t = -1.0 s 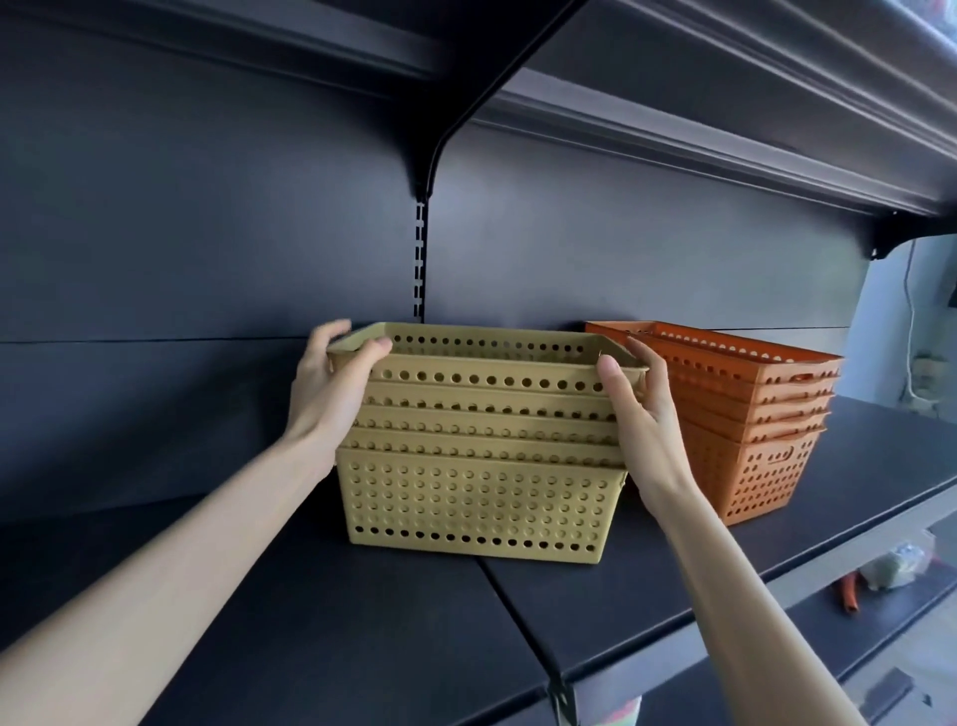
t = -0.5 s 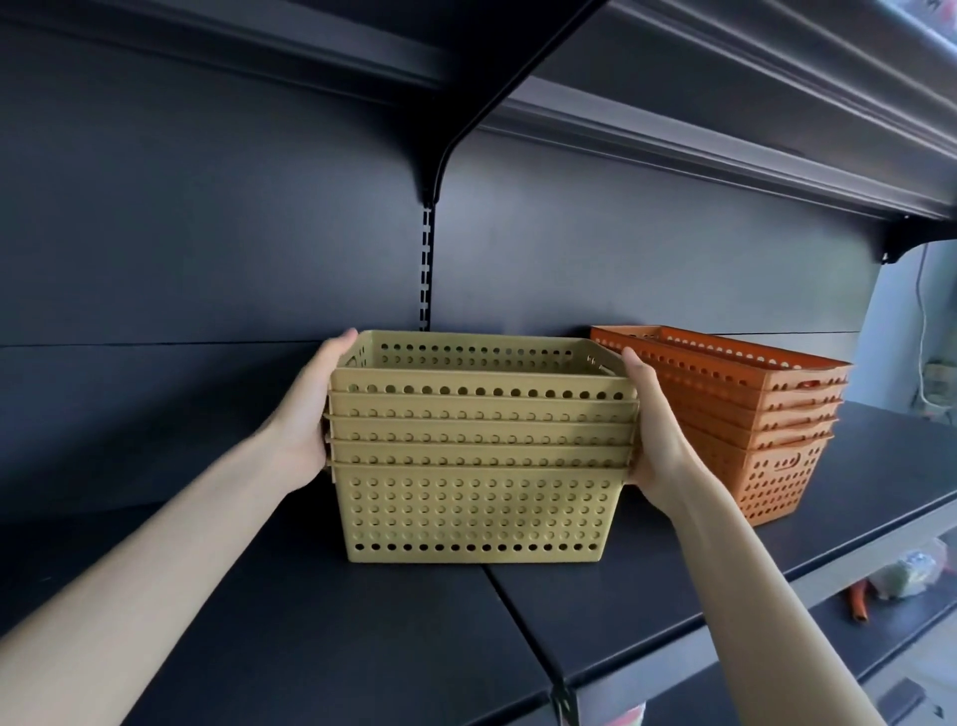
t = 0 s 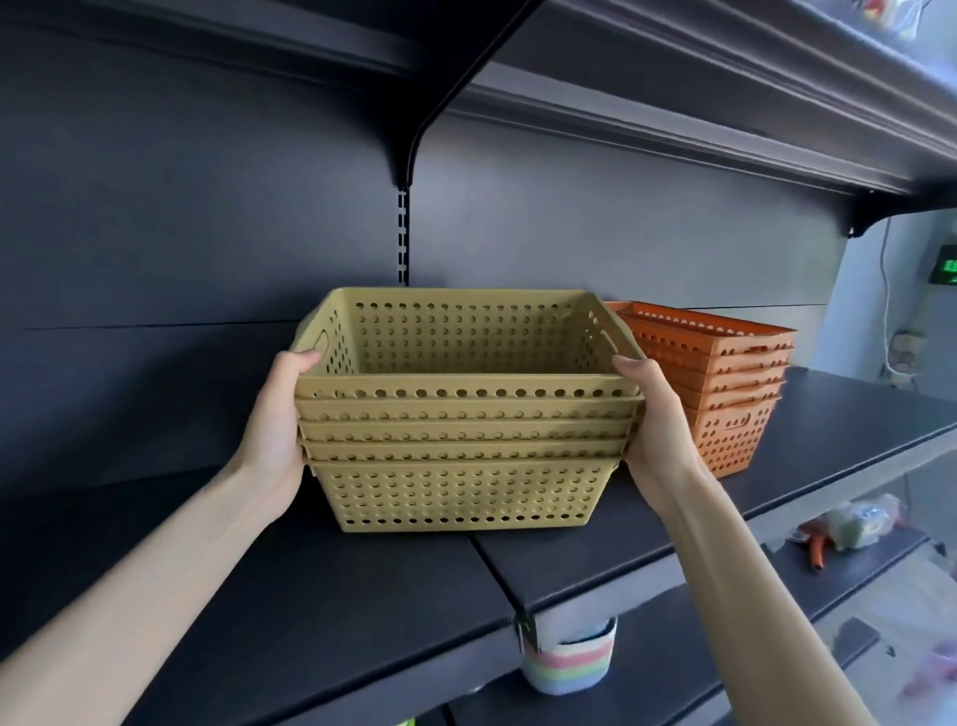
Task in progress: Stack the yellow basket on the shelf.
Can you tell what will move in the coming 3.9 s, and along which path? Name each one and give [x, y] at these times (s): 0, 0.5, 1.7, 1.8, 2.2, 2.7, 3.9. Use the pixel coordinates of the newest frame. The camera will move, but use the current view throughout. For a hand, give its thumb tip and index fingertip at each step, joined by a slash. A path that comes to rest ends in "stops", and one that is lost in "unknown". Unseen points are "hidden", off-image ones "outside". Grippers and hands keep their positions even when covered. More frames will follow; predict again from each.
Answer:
stack of yellow perforated baskets: [468, 412] [707, 532] outside outside outside [857, 355] [784, 361]
left hand: [321, 347]/[361, 350] [691, 605]/[690, 528] outside outside outside outside/[929, 320] [874, 334]/[845, 326]
right hand: [617, 359]/[581, 344] outside outside outside outside outside [905, 332]/[906, 325]

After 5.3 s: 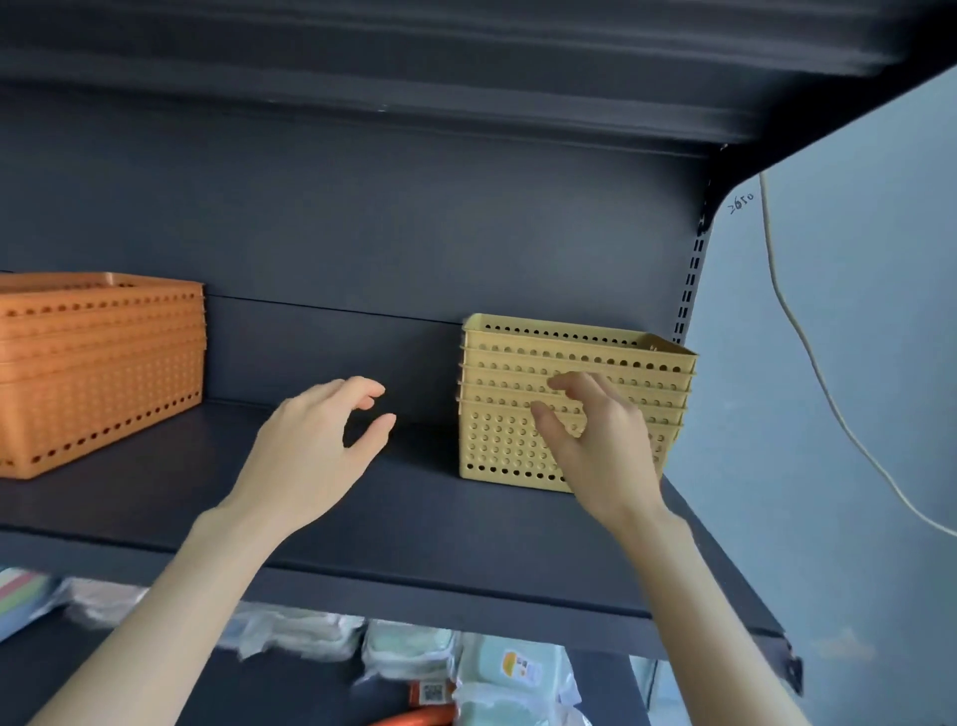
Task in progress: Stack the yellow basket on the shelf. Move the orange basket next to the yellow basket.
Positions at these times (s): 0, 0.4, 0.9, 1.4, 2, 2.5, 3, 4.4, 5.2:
stack of orange perforated baskets: [93, 370] [93, 370] [93, 370] [16, 367] [11, 382] [90, 379] [104, 373] [349, 384] [348, 384]
left hand: [386, 414]/[381, 389] outside outside outside outside outside outside [272, 408]/[245, 372] [274, 408]/[243, 400]
right hand: [538, 399]/[546, 381] [96, 501]/[127, 481] outside outside outside outside outside/[25, 386] [389, 410]/[418, 396] [389, 411]/[420, 409]

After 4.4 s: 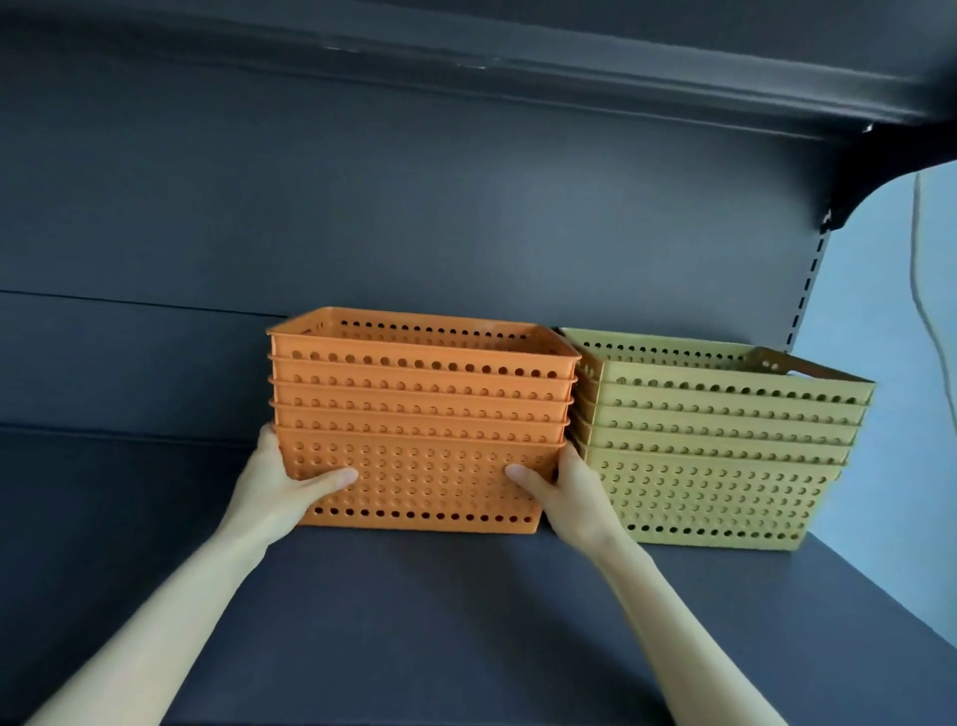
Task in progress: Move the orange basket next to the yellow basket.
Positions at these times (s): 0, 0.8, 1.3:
left hand: [357, 473]/[313, 424] [358, 472]/[310, 461] [347, 480]/[295, 491]
right hand: [510, 465]/[531, 441] [514, 468]/[542, 459] [515, 472]/[543, 472]

